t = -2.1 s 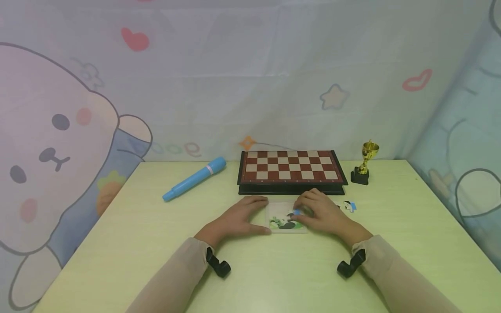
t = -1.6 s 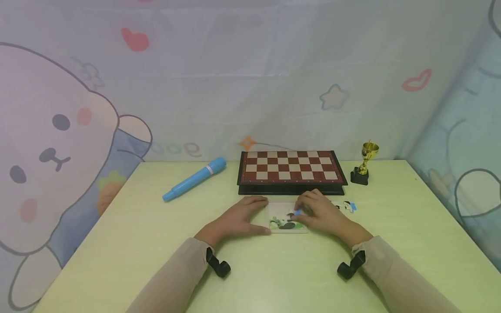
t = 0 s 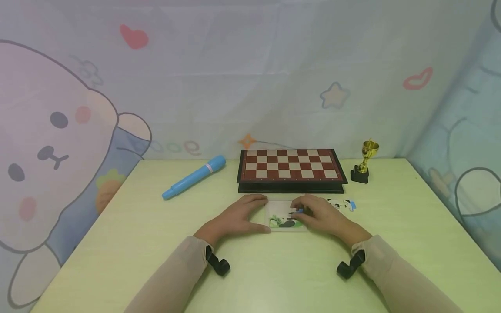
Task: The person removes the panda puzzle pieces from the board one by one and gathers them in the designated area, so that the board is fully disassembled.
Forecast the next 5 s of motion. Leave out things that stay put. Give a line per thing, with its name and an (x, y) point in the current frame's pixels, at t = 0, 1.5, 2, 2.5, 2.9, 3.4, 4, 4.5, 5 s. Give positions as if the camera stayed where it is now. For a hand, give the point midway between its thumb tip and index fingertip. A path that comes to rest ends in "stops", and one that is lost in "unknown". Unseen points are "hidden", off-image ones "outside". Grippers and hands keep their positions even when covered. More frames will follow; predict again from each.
blue and white panda puzzle piece: (298, 210) (341, 208) (360, 213) (357, 214) stops
right hand: (288, 209) (327, 205) (346, 209) (345, 210) (344, 210) (344, 210) (342, 205) (292, 208) (270, 216)

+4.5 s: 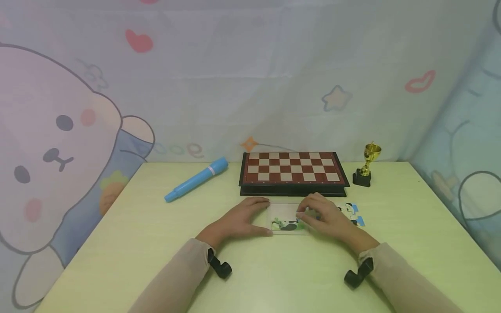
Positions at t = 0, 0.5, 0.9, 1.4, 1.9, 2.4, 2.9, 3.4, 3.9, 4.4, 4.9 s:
green and white bamboo puzzle piece: (277, 224) (277, 224) (277, 224) (277, 224) (278, 222) (278, 221) (278, 221) (282, 221) (313, 224) (327, 236) (327, 237)
right hand: (294, 211) (272, 219) (272, 220) (272, 219) (273, 217) (272, 216) (272, 216) (277, 213) (305, 216) (320, 227) (319, 227)

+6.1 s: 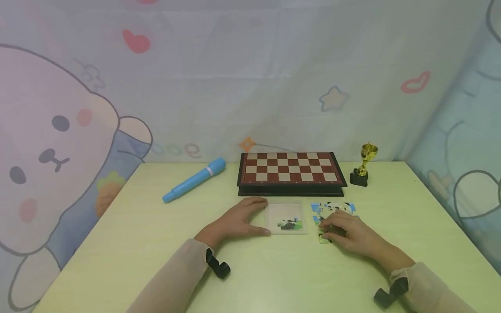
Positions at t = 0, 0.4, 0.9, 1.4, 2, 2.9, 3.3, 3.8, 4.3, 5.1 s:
black and white panda puzzle piece: (287, 225) (287, 225) (287, 225) (287, 225) (287, 224) (286, 224) (286, 224) (292, 220) (323, 219) (345, 239)
right hand: (316, 228) (316, 227) (298, 221) (282, 221) (282, 222) (283, 220) (282, 220) (289, 215) (318, 214) (338, 232)

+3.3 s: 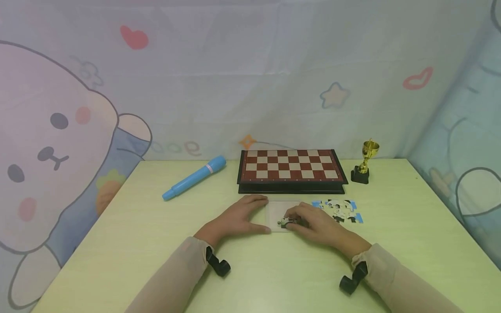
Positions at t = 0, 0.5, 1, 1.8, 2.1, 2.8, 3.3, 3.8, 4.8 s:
black and white panda puzzle piece: (287, 222) (292, 218) (323, 217) (346, 237) stops
right hand: (283, 218) (289, 213) (319, 212) (339, 230) (338, 230) (338, 230) (337, 222) (308, 223) (289, 219)

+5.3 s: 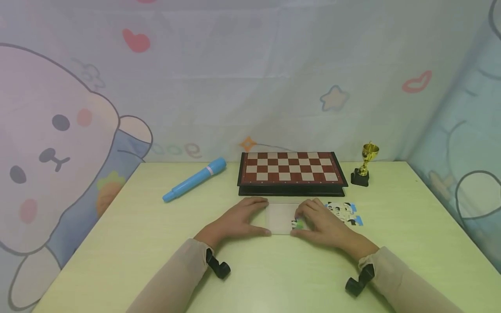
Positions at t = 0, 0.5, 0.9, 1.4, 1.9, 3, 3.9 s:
green and blue corner puzzle piece: (297, 223) (298, 223) (298, 222) (303, 218) (341, 217) (368, 239) (367, 239)
right hand: (289, 221) (290, 217) (291, 217) (296, 214) (331, 212) (358, 230) (356, 231)

